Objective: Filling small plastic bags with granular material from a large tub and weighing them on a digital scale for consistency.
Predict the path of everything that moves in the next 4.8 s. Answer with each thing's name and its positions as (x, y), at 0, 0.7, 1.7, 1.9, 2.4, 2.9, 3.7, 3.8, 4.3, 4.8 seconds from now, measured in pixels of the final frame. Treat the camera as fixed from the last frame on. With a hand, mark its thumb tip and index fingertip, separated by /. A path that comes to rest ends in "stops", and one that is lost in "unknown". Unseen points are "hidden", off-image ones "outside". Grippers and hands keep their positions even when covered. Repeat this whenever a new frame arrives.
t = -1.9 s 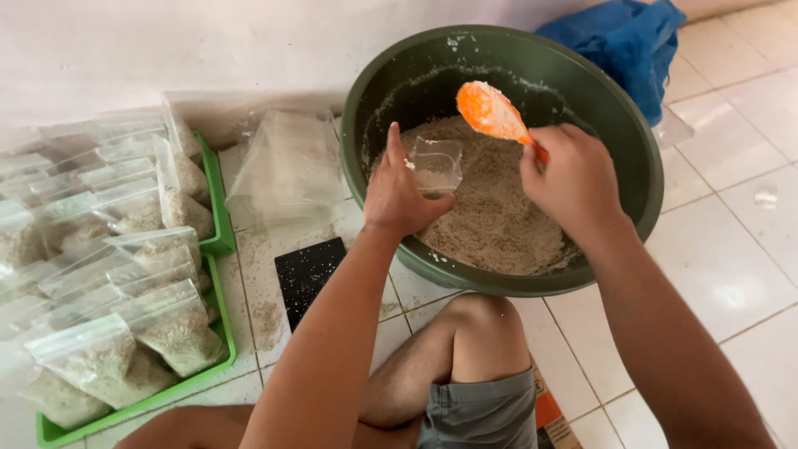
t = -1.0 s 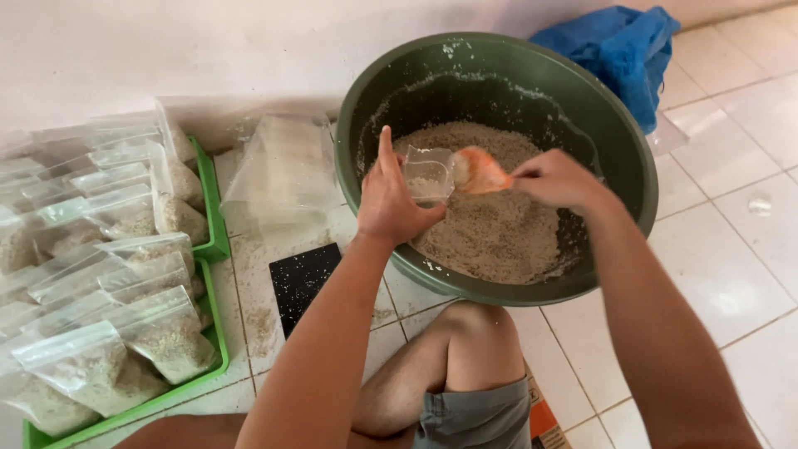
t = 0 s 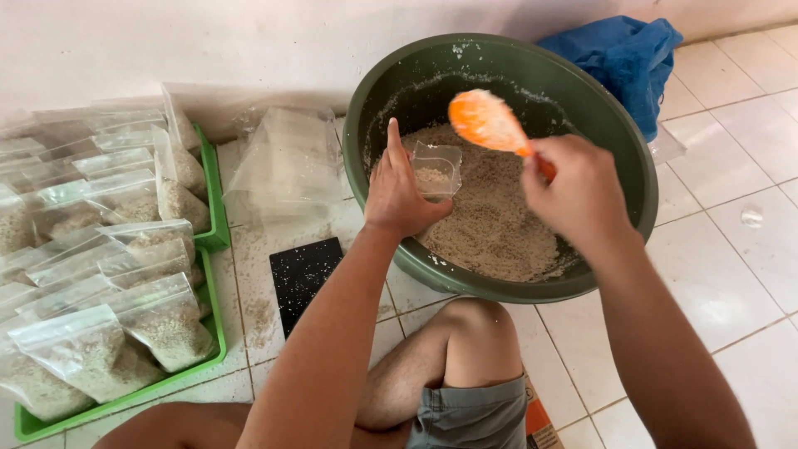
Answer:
orange plastic scoop: (514, 141) (473, 217) (485, 161) (470, 163) (517, 255) (534, 259) stops
small clear zip bag: (434, 172) (432, 172) (437, 175) (438, 176) (435, 172) (442, 176) (491, 175) (482, 179) (364, 288) (326, 305)
left hand: (445, 200)/(389, 122) (446, 199)/(390, 119) (443, 198)/(386, 121) (445, 200)/(386, 120) (445, 200)/(389, 120) (452, 208)/(397, 125) (410, 171)/(403, 145) (412, 157)/(408, 131) (284, 312)/(291, 300) (301, 307)/(298, 305)
right hand: (530, 158)/(530, 151) (482, 210)/(486, 220) (504, 178)/(498, 167) (494, 183)/(489, 170) (538, 249)/(541, 247) (477, 199)/(485, 167) (528, 155)/(534, 159) (543, 148)/(547, 151) (397, 251)/(408, 256) (345, 288)/(349, 290)

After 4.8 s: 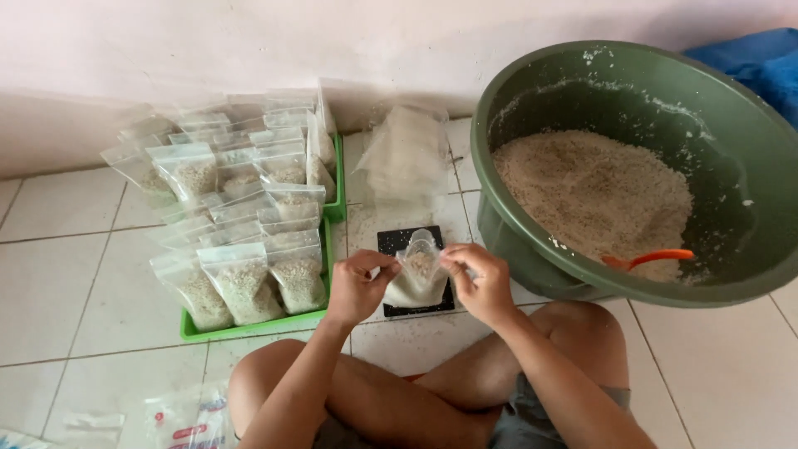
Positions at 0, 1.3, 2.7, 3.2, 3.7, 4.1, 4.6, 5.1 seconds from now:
orange plastic scoop: (636, 262) (636, 262) (636, 262) (608, 257) (567, 179) (558, 189) (591, 184) (521, 190)
small clear zip bag: (416, 272) (399, 243) stops
left hand: (397, 267)/(395, 264) (379, 261)/(377, 239) (367, 267)/(371, 225) (364, 261)/(362, 234) (364, 267)/(361, 240) (364, 267)/(360, 241) (366, 273)/(364, 244) (377, 268)/(381, 226)
right hand: (440, 256)/(443, 258) (424, 248)/(421, 228) (459, 254)/(456, 234) (611, 264)/(636, 277) (580, 189)/(588, 208) (570, 196)/(579, 213) (610, 191)/(608, 194) (546, 208)/(541, 205)

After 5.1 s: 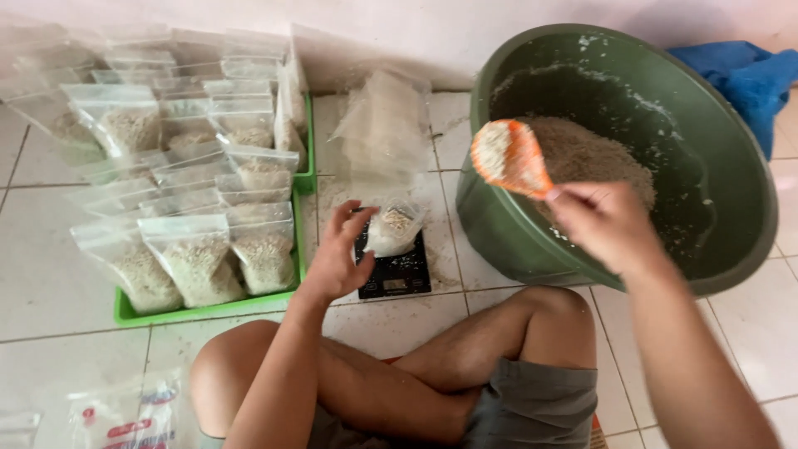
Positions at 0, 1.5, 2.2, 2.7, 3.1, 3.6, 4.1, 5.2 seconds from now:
orange plastic scoop: (534, 182) (567, 130) (539, 193) (585, 170) (594, 182) (599, 176) (514, 181) (469, 189)
left hand: (367, 255)/(375, 211) (373, 255)/(385, 210) (364, 237)/(363, 200) (358, 243)/(362, 205) (355, 241)/(359, 206) (352, 241)/(356, 207) (362, 247)/(375, 209) (365, 253)/(379, 204)
right hand: (554, 202)/(546, 198) (582, 149)/(574, 141) (549, 192)/(554, 201) (602, 181)/(601, 183) (608, 191)/(606, 191) (620, 188)/(615, 191) (533, 199)/(529, 192) (479, 205)/(482, 199)

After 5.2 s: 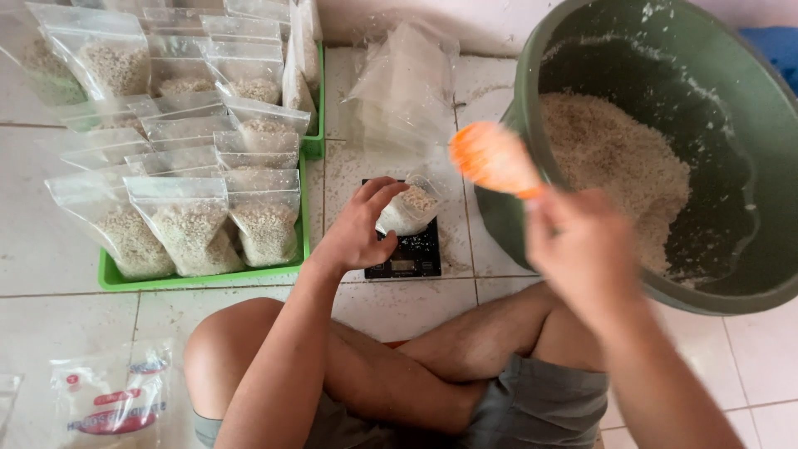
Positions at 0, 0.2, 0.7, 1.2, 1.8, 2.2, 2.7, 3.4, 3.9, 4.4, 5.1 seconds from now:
orange plastic scoop: (524, 182) (658, 156) (601, 231) (624, 236) stops
left hand: (388, 237)/(409, 184) (386, 233)/(404, 178) (390, 227)/(397, 176) (385, 216)/(392, 194) (378, 207)/(382, 205) (378, 205)/(382, 204) (396, 219)/(394, 184) (410, 210)/(401, 177) (407, 212)/(398, 173) (408, 213)/(397, 174) (409, 206)/(406, 203)
right hand: (532, 201)/(536, 195) (680, 178)/(681, 173) (606, 237)/(625, 243) (469, 208)/(469, 181) (447, 207)/(448, 207) (447, 204)/(447, 206) (437, 213)/(441, 194) (438, 210)/(441, 205) (444, 214)/(452, 195) (441, 225)/(449, 193) (434, 224)/(444, 199)

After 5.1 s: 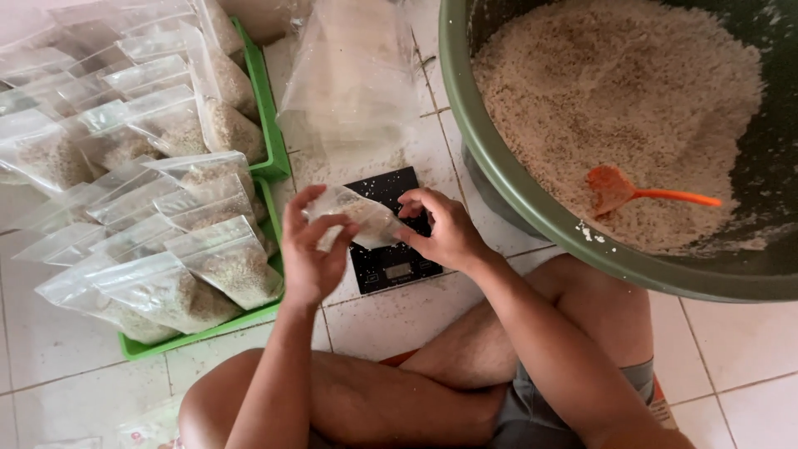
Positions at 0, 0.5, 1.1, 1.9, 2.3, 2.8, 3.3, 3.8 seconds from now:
small clear zip bag: (358, 217) (347, 216) (367, 222) (366, 222) (374, 214) (368, 178) (509, 37) (531, 30)
left hand: (356, 225)/(350, 224) (336, 226)/(329, 226) (367, 235)/(319, 201) (339, 232)/(332, 222) (392, 258)/(346, 211) (381, 270)/(289, 199) (417, 118)/outside (455, 2)/outside
right hand: (398, 232)/(401, 201) (392, 242)/(384, 222) (396, 226)/(397, 209) (400, 239)/(401, 210) (383, 258)/(392, 219) (382, 306)/(378, 225) (402, 325)/(371, 245) (376, 326)/(336, 274)

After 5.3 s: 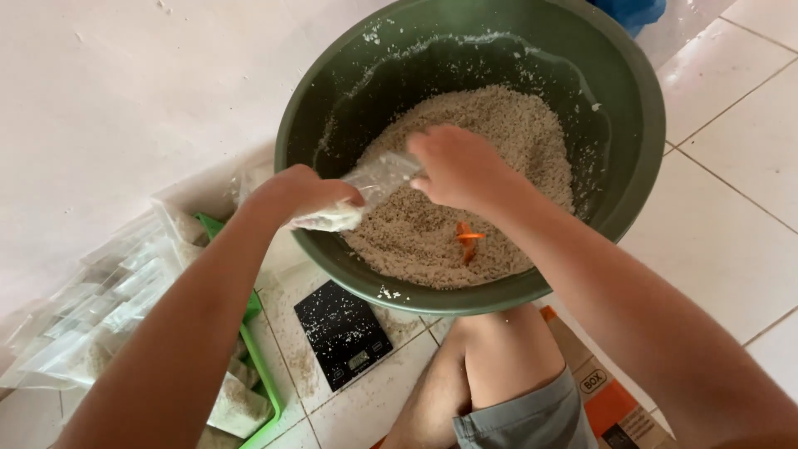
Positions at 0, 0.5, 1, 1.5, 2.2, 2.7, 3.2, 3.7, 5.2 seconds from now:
small clear zip bag: (358, 195) (352, 193) (370, 174) (393, 156) (388, 140) (386, 144) (393, 140) (391, 133) (387, 146)
left hand: (354, 203)/(336, 205) (352, 126)/(334, 199) (363, 125)/(335, 176) (407, 227)/(348, 155) (408, 203)/(365, 156) (410, 215)/(362, 158) (420, 220)/(361, 151) (414, 216)/(345, 145) (405, 218)/(355, 159)
right hand: (421, 177)/(423, 151) (365, 214)/(373, 132) (388, 166)/(390, 155) (419, 122)/(428, 148) (397, 190)/(416, 112) (392, 193)/(401, 124) (413, 187)/(402, 120) (409, 183)/(400, 132) (400, 202)/(392, 135)

